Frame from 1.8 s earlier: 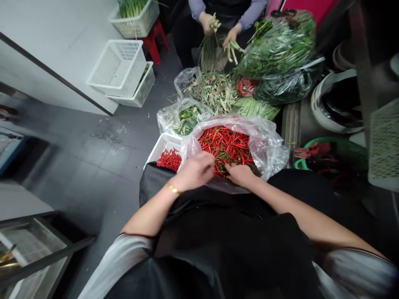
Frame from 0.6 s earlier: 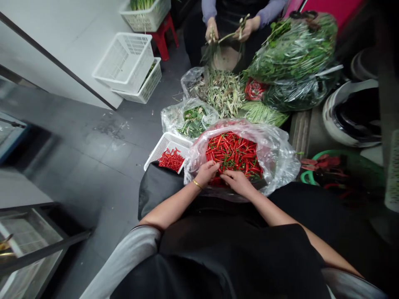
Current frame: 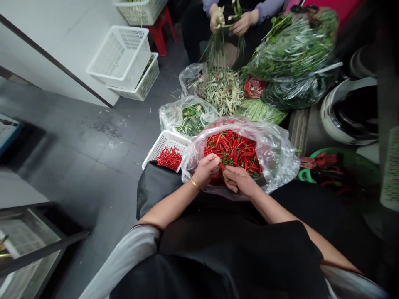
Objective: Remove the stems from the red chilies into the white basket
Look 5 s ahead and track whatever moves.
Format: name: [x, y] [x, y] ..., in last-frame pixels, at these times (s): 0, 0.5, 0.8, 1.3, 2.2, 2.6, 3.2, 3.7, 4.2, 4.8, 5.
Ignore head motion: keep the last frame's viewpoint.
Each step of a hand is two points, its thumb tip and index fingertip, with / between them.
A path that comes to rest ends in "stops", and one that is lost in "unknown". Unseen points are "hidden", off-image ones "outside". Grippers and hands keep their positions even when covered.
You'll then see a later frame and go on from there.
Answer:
handful of red chilies: hidden hidden hidden hidden [223, 169] [222, 175] [220, 167] [219, 160] [223, 172] [215, 166] [211, 157]
left hand: [220, 158]/[217, 165] [224, 165]/[224, 170] [184, 146]/[186, 152] [208, 154]/[210, 160] [230, 171]/[227, 173] [232, 179]/[226, 184] [225, 165]/[219, 173] [229, 161]/[227, 167] [231, 172]/[225, 177] [228, 169]/[217, 172] [222, 158]/[218, 161]
right hand: [223, 173]/[230, 182] [218, 173]/[227, 181] [231, 167]/[232, 162] [242, 153]/[238, 149] [231, 162]/[230, 164] [223, 169]/[225, 175] [255, 154]/[256, 156] [226, 158]/[226, 160] [226, 165]/[223, 169] [247, 155]/[248, 158] [233, 160]/[238, 164]

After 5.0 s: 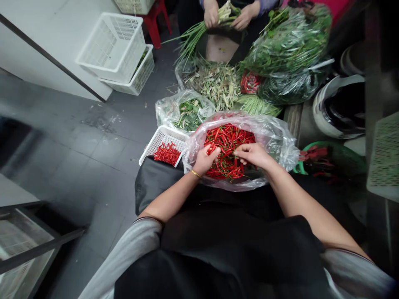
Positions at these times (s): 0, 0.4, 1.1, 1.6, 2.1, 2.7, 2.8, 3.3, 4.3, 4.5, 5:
handful of red chilies: [211, 149] [218, 161] [216, 157] [215, 163] [218, 157] [217, 155] [218, 156] [219, 167] [211, 150] [218, 152] [212, 153]
left hand: [223, 150]/[218, 153] [225, 151]/[230, 156] [228, 158]/[224, 161] [226, 157]/[221, 161] [231, 161]/[223, 161] [228, 160]/[222, 160] [228, 160]/[218, 161] [231, 177]/[225, 176] [226, 151]/[215, 153] [233, 157]/[221, 158] [222, 157]/[218, 158]
right hand: [233, 151]/[238, 156] [221, 148]/[223, 148] [224, 157]/[227, 159] [221, 160]/[224, 168] [226, 154]/[233, 159] [229, 152]/[236, 162] [220, 162]/[228, 170] [223, 163]/[233, 172] [223, 146]/[228, 148] [225, 149]/[230, 153] [222, 155]/[226, 159]

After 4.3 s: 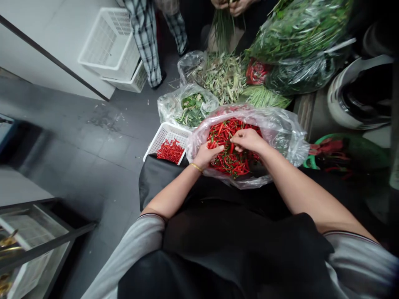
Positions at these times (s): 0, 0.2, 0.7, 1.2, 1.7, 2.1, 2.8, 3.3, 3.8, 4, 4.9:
handful of red chilies: [213, 146] [221, 149] [214, 150] [210, 149] [201, 139] [207, 144] [204, 142] [220, 148] [211, 152] [215, 146] [216, 147]
left hand: [229, 147]/[217, 150] [236, 153]/[223, 154] [225, 153]/[221, 154] [220, 151]/[214, 151] [212, 145]/[209, 145] [220, 144]/[212, 148] [217, 143]/[211, 143] [228, 151]/[223, 146] [220, 147]/[218, 147] [226, 151]/[222, 144] [224, 152]/[220, 145]
right hand: [226, 142]/[231, 144] [228, 145]/[233, 149] [225, 151]/[229, 155] [219, 154]/[222, 154] [219, 155]/[223, 153] [219, 152]/[223, 151] [211, 157]/[216, 155] [223, 151]/[226, 156] [222, 152]/[222, 154] [225, 150]/[226, 157] [227, 148]/[229, 155]

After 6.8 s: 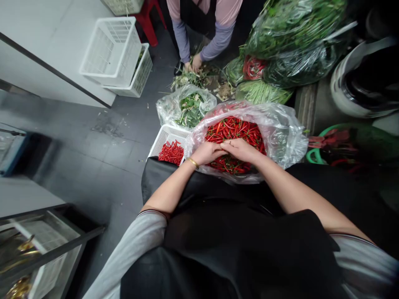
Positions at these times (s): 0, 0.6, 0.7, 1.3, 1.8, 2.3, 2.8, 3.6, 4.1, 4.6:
handful of red chilies: hidden hidden hidden [214, 156] [208, 156] [204, 151] [200, 144] [200, 147] [214, 152] [205, 152]
left hand: [226, 153]/[223, 155] [209, 144]/[206, 146] [215, 145]/[213, 146] [220, 149]/[216, 155] [216, 146]/[213, 152] [224, 152]/[225, 153] [202, 127]/[201, 138] [208, 137]/[206, 141] [230, 152]/[222, 158] [216, 144]/[215, 149]
right hand: [220, 144]/[227, 153] [223, 144]/[223, 143] [225, 145]/[226, 143] [217, 162]/[221, 169] [225, 153]/[230, 151] [221, 151]/[223, 154] [211, 150]/[216, 151] [226, 147]/[225, 147] [222, 147]/[225, 150] [231, 156]/[234, 153]

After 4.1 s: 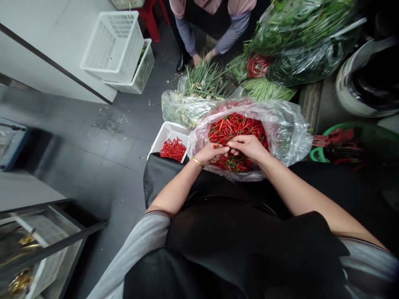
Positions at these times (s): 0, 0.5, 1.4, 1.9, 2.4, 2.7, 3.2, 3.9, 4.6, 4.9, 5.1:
handful of red chilies: [218, 148] [209, 148] [211, 148] [225, 148] [224, 145] [223, 144] [223, 154] [219, 144] [218, 142] [222, 141] [222, 141]
left hand: [234, 148]/[225, 154] [220, 139]/[218, 145] [216, 135]/[212, 141] [240, 151]/[229, 155] unknown
right hand: [225, 143]/[229, 146] [234, 153]/[236, 150] [239, 161]/[241, 155] [234, 142]/[236, 145] [234, 142]/[240, 149] [234, 135]/[240, 143] [232, 141]/[237, 145] [235, 146]/[238, 149] [247, 163]/[248, 161] [244, 156]/[249, 156] [232, 149]/[238, 152]

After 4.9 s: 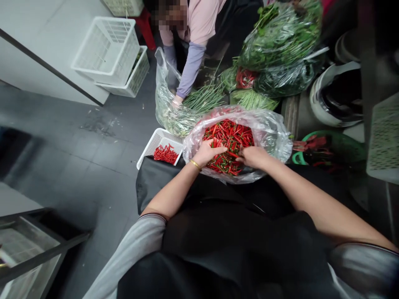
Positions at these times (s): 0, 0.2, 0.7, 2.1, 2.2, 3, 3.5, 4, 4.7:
handful of red chilies: [216, 145] [216, 145] [210, 151] [207, 155] [206, 155] [215, 145] [210, 153] [213, 149] [206, 157]
left hand: [230, 150]/[221, 147] [231, 145]/[223, 146] [216, 142]/[212, 145] [215, 148]/[213, 151] [213, 148]/[211, 151] [226, 153]/[219, 148] [217, 145]/[216, 147] [221, 137]/[217, 140] [217, 151]/[213, 153]
right hand: [236, 159]/[240, 160] [225, 153]/[230, 155] [236, 167]/[235, 168] [228, 153]/[231, 148] [227, 159]/[228, 154] [221, 146]/[224, 149] [224, 147]/[226, 148] [214, 150]/[217, 149] [228, 161]/[229, 158]

